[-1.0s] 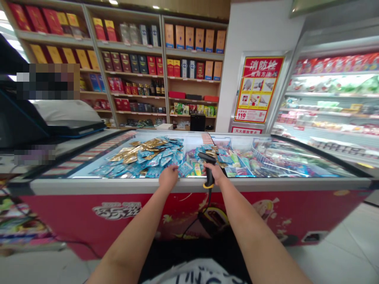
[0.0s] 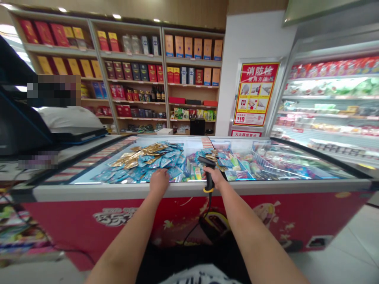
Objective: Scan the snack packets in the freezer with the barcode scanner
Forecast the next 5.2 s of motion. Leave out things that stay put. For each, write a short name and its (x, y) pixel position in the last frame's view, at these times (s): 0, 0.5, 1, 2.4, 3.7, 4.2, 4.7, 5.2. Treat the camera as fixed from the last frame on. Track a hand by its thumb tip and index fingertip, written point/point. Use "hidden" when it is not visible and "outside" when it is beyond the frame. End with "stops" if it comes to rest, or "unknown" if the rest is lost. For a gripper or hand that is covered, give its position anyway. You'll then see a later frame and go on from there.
black and yellow barcode scanner: (209, 170) (209, 170) (221, 169) (221, 168) (218, 172) stops
gold snack packet: hidden hidden hidden (207, 162) (193, 160) (178, 159) (177, 160) (175, 160)
left hand: (166, 173)/(167, 171) (177, 173)/(175, 164) (177, 171)/(175, 163) (203, 166)/(204, 166) (188, 165)/(186, 162) (176, 164)/(176, 160) (173, 165)/(174, 161) (171, 164)/(169, 160)
right hand: (203, 169)/(204, 171) (204, 169)/(204, 171) (217, 168)/(217, 170) (217, 167)/(216, 170) (212, 172)/(213, 175) stops

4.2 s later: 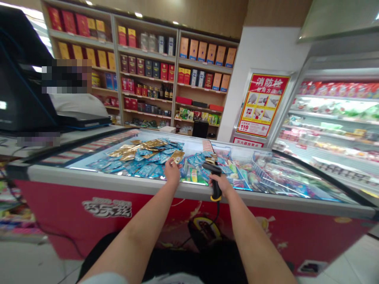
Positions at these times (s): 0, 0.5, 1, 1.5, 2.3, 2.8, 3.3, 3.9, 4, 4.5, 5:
blue snack packet: hidden hidden hidden hidden (194, 164) (195, 164) (194, 163) (178, 161) (175, 161) (172, 161) (172, 161)
left hand: (173, 163)/(174, 159) (171, 163)/(172, 159) (169, 162)/(167, 157) (182, 160)/(181, 155) (189, 165)/(188, 164) (190, 165)/(191, 164) (187, 164)/(188, 162) (174, 165)/(174, 161) (173, 166)/(170, 160) (174, 165)/(165, 162) (179, 166)/(167, 157)

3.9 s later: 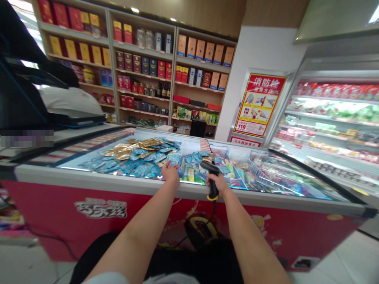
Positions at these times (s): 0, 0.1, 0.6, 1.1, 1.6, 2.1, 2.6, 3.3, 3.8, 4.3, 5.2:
blue snack packet: hidden hidden hidden hidden hidden hidden hidden (192, 161) (193, 165) (188, 162) (184, 162)
left hand: (171, 165)/(171, 160) (170, 165)/(166, 160) (171, 165)/(162, 162) (175, 166)/(163, 156) (176, 166)/(173, 158) (177, 166)/(177, 161) (170, 173)/(175, 166) (190, 173)/(194, 170) (193, 172)/(194, 166) (184, 165)/(182, 160) (178, 162)/(179, 159)

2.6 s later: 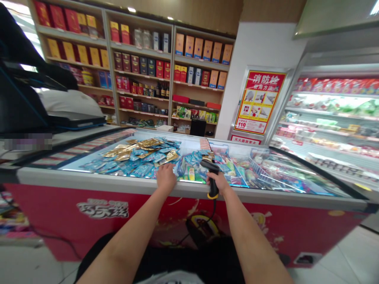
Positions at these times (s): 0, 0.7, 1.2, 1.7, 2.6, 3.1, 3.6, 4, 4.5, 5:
black and yellow barcode scanner: (213, 174) (212, 173) (212, 173) (212, 174) (211, 174) (211, 174) (227, 172) (237, 173) (237, 172) (234, 175)
blue snack packet: hidden (192, 160) (193, 164) (188, 161) (184, 161) (175, 160) (166, 159) hidden hidden hidden
left hand: (170, 173)/(175, 166) (190, 172)/(194, 169) (193, 171)/(194, 165) (185, 164)/(182, 160) (178, 161)/(178, 158) unknown
right hand: (207, 173)/(207, 176) (207, 172)/(208, 175) (207, 172)/(208, 175) (207, 173)/(207, 175) (207, 174)/(207, 176) (207, 174)/(207, 176) (222, 171)/(221, 174) (233, 170)/(232, 173) (233, 170)/(232, 173) (229, 172)/(227, 175)

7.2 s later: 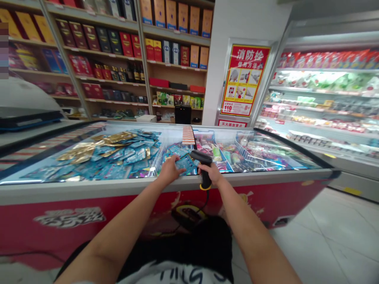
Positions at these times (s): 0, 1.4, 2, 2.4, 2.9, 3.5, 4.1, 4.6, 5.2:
blue snack packet: (186, 163) (179, 156) (185, 159) (184, 158) (179, 155) hidden hidden hidden hidden
left hand: (184, 169)/(180, 160) (175, 157)/(170, 153) (179, 162)/(177, 156) (179, 162)/(178, 157) (175, 159)/(172, 156) unknown
right hand: (199, 166)/(199, 170) (197, 174)/(198, 179) stops

